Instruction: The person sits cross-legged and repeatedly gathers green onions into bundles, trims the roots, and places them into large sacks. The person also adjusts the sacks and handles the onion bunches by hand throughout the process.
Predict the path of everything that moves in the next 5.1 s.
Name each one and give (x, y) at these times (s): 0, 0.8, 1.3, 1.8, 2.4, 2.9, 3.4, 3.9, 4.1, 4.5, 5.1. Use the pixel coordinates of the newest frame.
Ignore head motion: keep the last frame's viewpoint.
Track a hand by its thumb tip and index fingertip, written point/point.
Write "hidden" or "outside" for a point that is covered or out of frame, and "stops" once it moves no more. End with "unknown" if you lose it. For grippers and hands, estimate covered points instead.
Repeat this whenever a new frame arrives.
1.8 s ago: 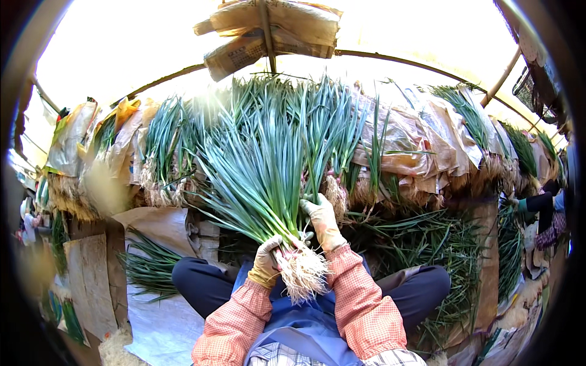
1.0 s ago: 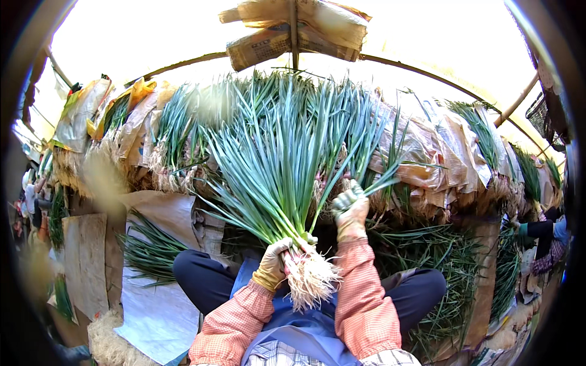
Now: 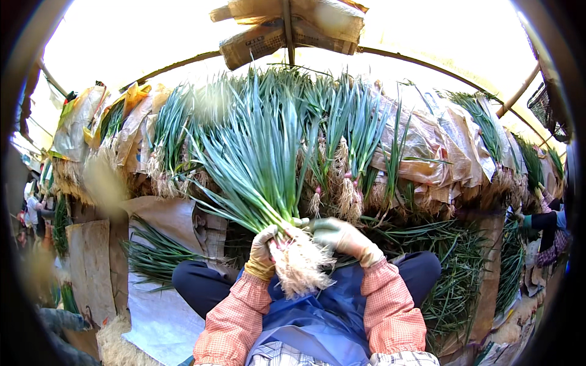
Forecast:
thick bunch of green onions: (268, 197) (270, 201) (263, 202) (272, 196) (264, 199) (265, 205) (273, 219) (276, 221) (272, 226) (82, 265) (163, 295)
left hand: (273, 230)/(297, 221) (278, 234)/(286, 229) (268, 238)/(283, 231) (274, 227)/(289, 219) (286, 232)/(297, 228) (284, 237)/(294, 232) (285, 249)/(296, 243) (288, 232)/(309, 225) (281, 234)/(300, 232) (110, 241)/(125, 237) (197, 298)/(199, 298)
right hand: (312, 240)/(310, 228) (325, 191)/(307, 191) (351, 176)/(341, 176) (315, 213)/(310, 211) (302, 205)/(297, 202) (304, 191)/(297, 191) (333, 195)/(326, 196) (310, 271)/(311, 263) (342, 221)/(337, 200) (323, 271)/(317, 271) (339, 257)/(340, 248)

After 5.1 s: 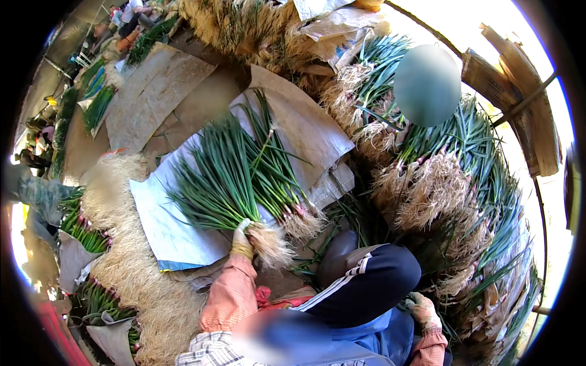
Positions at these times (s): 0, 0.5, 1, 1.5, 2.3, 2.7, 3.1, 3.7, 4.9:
thick bunch of green onions: (229, 192) (236, 194) (261, 203) stops
small bunch of green onions: hidden hidden hidden (423, 139) (462, 284) (457, 283) (456, 279) (469, 265) (465, 266)
left hand: (252, 218)/(254, 219) (249, 233)/(247, 234) (264, 137)/(266, 135) (416, 138)/(420, 116) (434, 306)/(439, 297) (437, 295)/(437, 291) (433, 307)/(436, 300) (455, 294)/(458, 288) (450, 297)/(456, 283)
right hand: (408, 302)/(411, 294) (394, 290)/(394, 279) (405, 304)/(404, 303) (476, 270)/(478, 273) (450, 296)/(452, 287) (465, 299)/(470, 287) (455, 289)/(450, 282) (466, 270)/(463, 271) (480, 286)/(483, 271)

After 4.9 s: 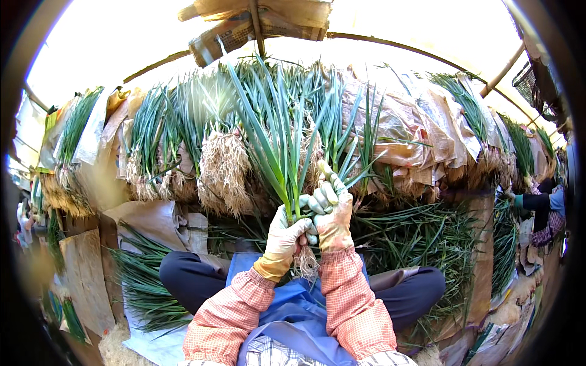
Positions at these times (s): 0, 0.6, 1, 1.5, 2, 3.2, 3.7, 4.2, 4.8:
small bunch of green onions: (287, 188) (277, 184) (296, 184) (280, 191) (269, 185) (295, 193) (298, 200) (292, 198) (259, 187)
left hand: (308, 220)/(304, 204) (301, 214)/(301, 198) (307, 211)/(303, 204) (306, 219)/(304, 212) (301, 209)/(298, 197) (305, 225)/(309, 220) (306, 233)/(310, 227) (306, 232)/(307, 222) (269, 228)/(278, 204)
right hand: (333, 176)/(320, 165) (319, 185)/(319, 185) (316, 192)/(313, 194) (316, 194)/(317, 193) (360, 180)/(355, 183) (329, 192)/(322, 195) (351, 190)/(340, 190) (311, 217)/(311, 217) (357, 197)/(357, 197)

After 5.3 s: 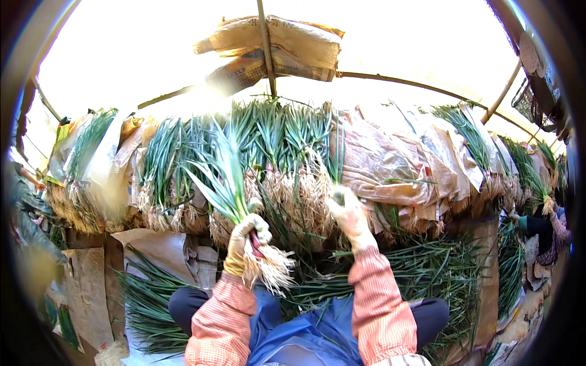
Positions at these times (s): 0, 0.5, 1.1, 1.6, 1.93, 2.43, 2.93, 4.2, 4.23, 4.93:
small bunch of green onions: (235, 197) (237, 201) (263, 210) (272, 214) (268, 225) (263, 227) (243, 250) (221, 258) (216, 260) (122, 297)
clump of untrimmed green onions: (309, 169) (330, 160) (315, 182) (326, 183) (326, 183) (326, 183) (326, 183) (326, 183) (326, 183) hidden
left hand: (254, 217)/(260, 208) (263, 225)/(267, 213) (292, 234)/(292, 227) (294, 246)/(290, 237) (295, 258)/(289, 251) (289, 264)/(284, 256) (262, 287)/(270, 277) (230, 294)/(237, 271) (226, 295)/(234, 271) (150, 323)/(144, 299)
right hand: (325, 205)/(335, 194) (361, 169)/(354, 165) (328, 238)/(330, 235) (321, 231)/(323, 229) (291, 238)/(290, 232) (285, 250)/(283, 233) (302, 222)/(292, 224) (249, 240)/(242, 242) (248, 240)/(241, 240) (339, 213)/(333, 216)

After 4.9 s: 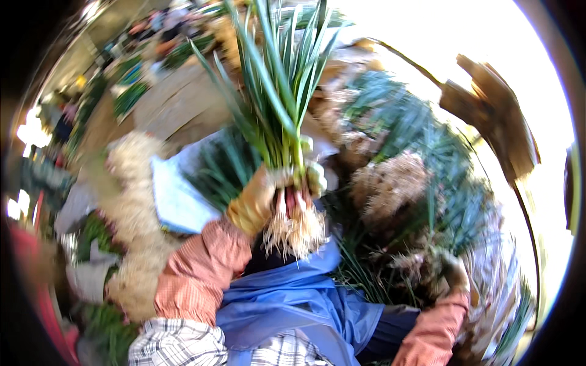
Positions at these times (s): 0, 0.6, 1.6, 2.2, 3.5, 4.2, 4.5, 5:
small bunch of green onions: (282, 124) (212, 190) (258, 93) stops
white polypropylene sack: (329, 35) (329, 35) (329, 35) (336, 29) (327, 26) (316, 18) stops
yellow and orange printed sack: (366, 42) (366, 42) (366, 42) (366, 42) (344, 33) (313, 40) (314, 38) (315, 32)
left hand: (297, 168)/(307, 147) (230, 208)/(235, 207) (311, 76)/(307, 66) (304, 35)/(298, 30) (332, 42)/(325, 38) (294, 27)/(294, 29) (298, 23)/(297, 28) (303, 23)/(304, 20)
right hand: (445, 256)/(438, 253) (453, 270)/(452, 267) (412, 115)/(409, 113) (359, 52)/(355, 55) (334, 32)/(333, 34) (362, 58)/(370, 51) (321, 52)/(320, 52) (299, 65)/(299, 65)

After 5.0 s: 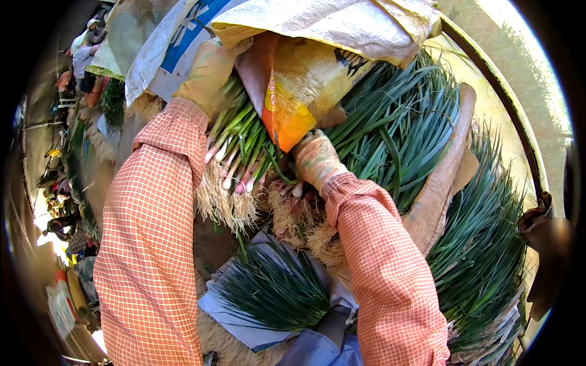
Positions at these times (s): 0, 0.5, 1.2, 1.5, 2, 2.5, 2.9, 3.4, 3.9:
large wire-tied bundle of green onions: (371, 146) (384, 162) (393, 168) (437, 185) (388, 165) (448, 182) (485, 193) (527, 145) (527, 145)
white polypropylene sack: (275, 23) (263, 28) (255, 37) (276, 40) (274, 44) (291, 48) (262, 18) (235, 14) (364, 150)
yellow and orange printed sack: (307, 87) (299, 90) (289, 95) (301, 97) (302, 98) (299, 108) (328, 120) (340, 33) hidden
left hand: (254, 50)/(249, 31) (238, 48)/(237, 47) (229, 50)/(228, 47) (245, 50)/(246, 46) (250, 55)/(259, 50) (232, 50)/(240, 47) (249, 60)/(250, 59) (259, 84)/(262, 81) (119, 59)/(100, 29)
right hand: (295, 160)/(294, 147) (350, 189)/(351, 185) (369, 200)/(373, 196) (417, 217)/(425, 212) (343, 186)/(334, 180) (380, 214)/(396, 212) (442, 243)/(449, 239) (355, 201)/(373, 158) (350, 184)/(357, 176)

